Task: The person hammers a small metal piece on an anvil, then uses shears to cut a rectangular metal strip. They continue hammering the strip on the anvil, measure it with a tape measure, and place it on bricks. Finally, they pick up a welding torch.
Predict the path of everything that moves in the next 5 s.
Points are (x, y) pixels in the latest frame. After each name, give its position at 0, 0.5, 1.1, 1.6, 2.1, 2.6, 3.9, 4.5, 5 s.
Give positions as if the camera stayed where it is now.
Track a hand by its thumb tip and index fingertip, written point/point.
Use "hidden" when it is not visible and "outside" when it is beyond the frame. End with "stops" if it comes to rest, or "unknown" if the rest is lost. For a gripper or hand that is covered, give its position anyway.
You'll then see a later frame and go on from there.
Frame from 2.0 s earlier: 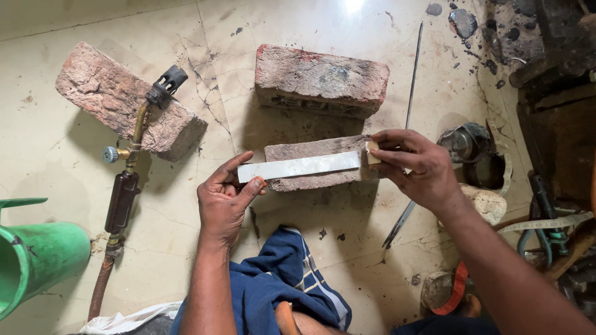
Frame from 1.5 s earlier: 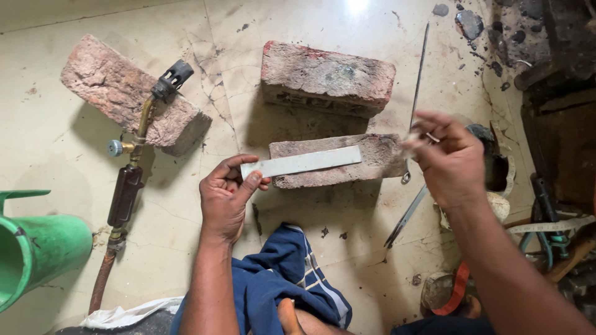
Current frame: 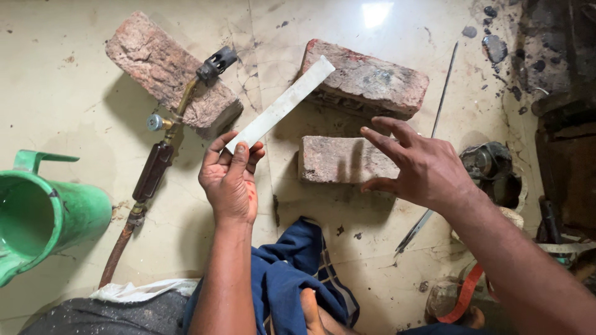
long silver metal strip: (280, 106) (281, 105) (278, 100) (321, 122) (346, 124) (348, 125) (353, 125) stops
small silver metal piece: hidden hidden hidden hidden (477, 145) (414, 112) (408, 116) stops
red-stained brick: (365, 79) (365, 79) (361, 80) (359, 124) stops
pale pinkish-grey brick: (363, 161) (363, 161) (363, 161) (366, 173) stops
left hand: (242, 146)/(235, 134) (241, 145)/(234, 133) (238, 144)/(230, 132) (268, 143)/(262, 125) (311, 134)/(299, 107) (307, 141)/(301, 113) (308, 141)/(307, 121) stops
right hand: (363, 194)/(356, 129) (372, 186)/(362, 140) (355, 101)/(356, 51) (386, 102)/(385, 86) (484, 147)/(474, 134) (420, 108)/(417, 102) (413, 127)/(410, 108) (415, 128)/(410, 111) (418, 125)/(412, 110)

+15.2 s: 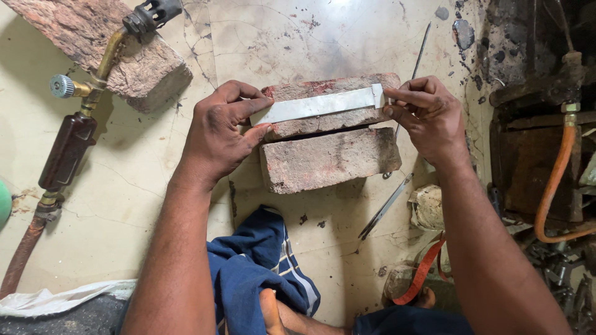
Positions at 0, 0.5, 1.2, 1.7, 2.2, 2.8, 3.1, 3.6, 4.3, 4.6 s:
red and white tape measure: (433, 251) (433, 251) (433, 251) (433, 251) (433, 251) (433, 251) (436, 254) (425, 248) (383, 142) (336, 108)
left hand: (273, 126)/(272, 97) (272, 127)/(273, 98) (272, 127)/(274, 99) (272, 128)/(274, 97) (256, 130)/(242, 80) (273, 253)/(271, 238) outside/(406, 315) (411, 299)/(438, 272) (314, 167)/(311, 163) (273, 119)/(267, 111)
right hand: (386, 112)/(386, 94) (387, 108)/(386, 94) (387, 110)/(385, 96) (388, 111)/(386, 95) (444, 194)/(442, 172) outside (419, 300)/(417, 291) (380, 283)/(391, 273) (408, 168)/(395, 159) (358, 113)/(349, 105)

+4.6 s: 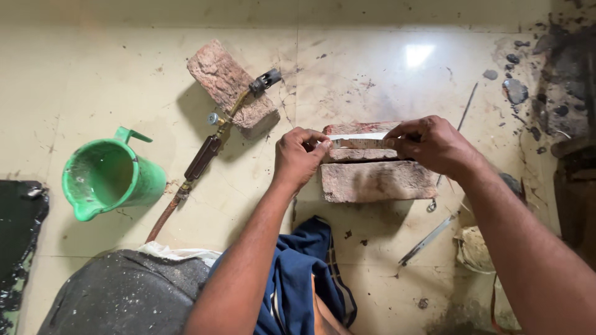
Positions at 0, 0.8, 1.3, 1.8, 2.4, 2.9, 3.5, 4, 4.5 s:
red and white tape measure: (382, 144) (386, 145) (444, 143) (459, 136) (457, 137) (454, 140) (459, 140) (549, 294) (464, 302)
left hand: (329, 146)/(325, 140) (322, 145)/(319, 136) (322, 145)/(319, 137) (319, 145)/(317, 138) (320, 145)/(317, 138) (321, 146)/(318, 137) (322, 146)/(319, 138) (308, 131)/(318, 135) (333, 159)/(321, 123)
right hand: (394, 145)/(389, 140) (388, 143)/(387, 137) (441, 150)/(431, 124) (471, 135)/(467, 126) (462, 139)/(459, 128) (457, 144)/(456, 134) (469, 147)/(466, 139) (545, 292)/(538, 280) (436, 169)/(439, 151)

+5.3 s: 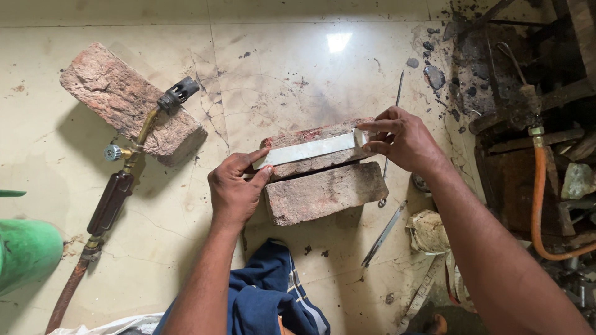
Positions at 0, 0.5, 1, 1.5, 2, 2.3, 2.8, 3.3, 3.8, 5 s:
left hand: (271, 170)/(265, 148) (271, 171)/(266, 149) (271, 170)/(266, 148) (275, 171)/(263, 140) (275, 172)/(259, 140) (273, 173)/(263, 149) (271, 173)/(262, 151) (271, 173)/(263, 152) (272, 173)/(264, 151) (270, 178)/(243, 141)
right hand: (365, 149)/(359, 130) (366, 149)/(360, 129) (366, 151)/(359, 128) (367, 149)/(360, 128) (384, 144)/(382, 125) (372, 145)/(370, 133) (365, 146)/(363, 135) (365, 148)/(363, 135) (364, 149)/(363, 135) (387, 155)/(388, 139)

